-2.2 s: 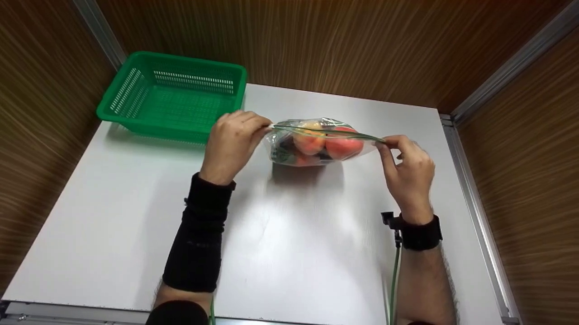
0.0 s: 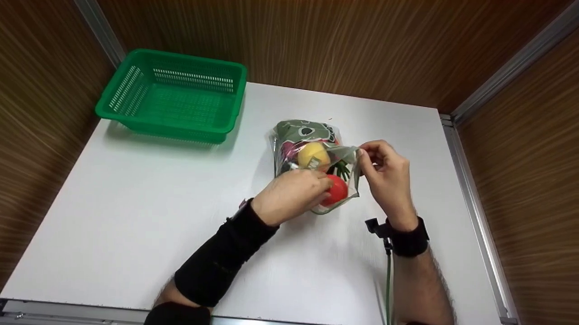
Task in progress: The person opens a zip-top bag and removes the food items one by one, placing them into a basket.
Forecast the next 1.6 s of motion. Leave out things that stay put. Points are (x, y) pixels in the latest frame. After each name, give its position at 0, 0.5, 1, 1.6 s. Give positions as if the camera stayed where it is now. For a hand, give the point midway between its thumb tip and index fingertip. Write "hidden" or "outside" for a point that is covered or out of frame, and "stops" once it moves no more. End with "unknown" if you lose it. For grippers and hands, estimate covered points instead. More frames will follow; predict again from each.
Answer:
clear zip-top bag with green cartoon print: (316, 162) (321, 156) (330, 164) (332, 166)
red apple: (333, 190) (332, 186) (320, 196) (305, 168)
yellow-pink peach: (313, 157) (319, 147) (325, 156) (328, 159)
left hand: (334, 191) (336, 182) (326, 196) (310, 167)
right hand: (364, 150) (366, 157) (353, 169) (359, 161)

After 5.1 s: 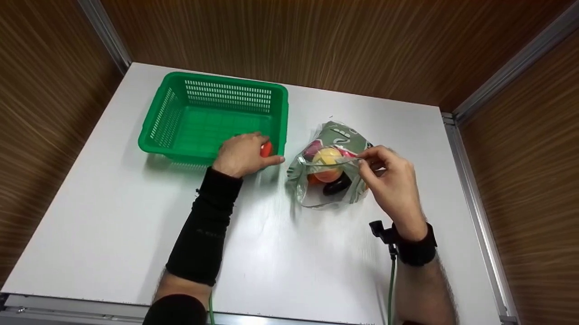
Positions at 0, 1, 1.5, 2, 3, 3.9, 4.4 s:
clear zip-top bag with green cartoon print: (330, 165) (333, 179) (335, 178) (336, 175) (334, 166) stops
red apple: (263, 148) (221, 141) stops
yellow-pink peach: (327, 164) (324, 186) (313, 203) (316, 195) hidden (315, 185) (285, 150)
orange carrot with green leaves: (313, 179) (318, 179) (320, 179) (321, 175) (322, 169) stops
dark purple eggplant: (337, 186) (334, 200) (333, 207) (337, 198) (331, 189) stops
left hand: (281, 148) (315, 188) (316, 182) (319, 163) (319, 181) (327, 185) (301, 147)
right hand: (365, 159) (372, 157) (344, 175) (346, 174) (344, 164) (351, 162) (350, 162)

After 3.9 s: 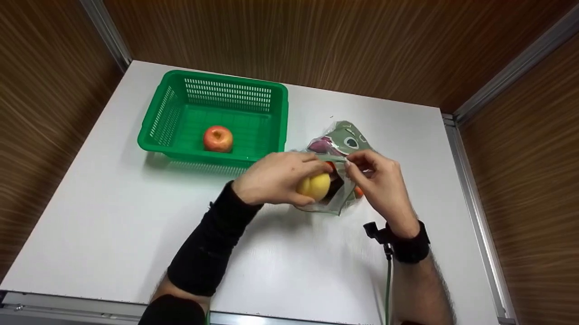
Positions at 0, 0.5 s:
yellow-pink peach: (314, 185) (284, 149)
left hand: (326, 185) (300, 146)

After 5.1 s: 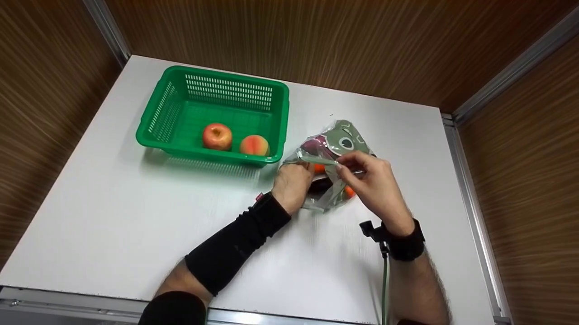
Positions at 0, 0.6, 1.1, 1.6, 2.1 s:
left hand: (311, 169) (306, 166) (310, 164) (332, 165) (331, 161)

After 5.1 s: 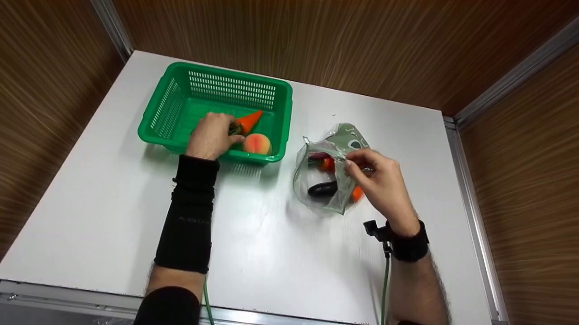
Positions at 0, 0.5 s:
left hand: (246, 131) (268, 121)

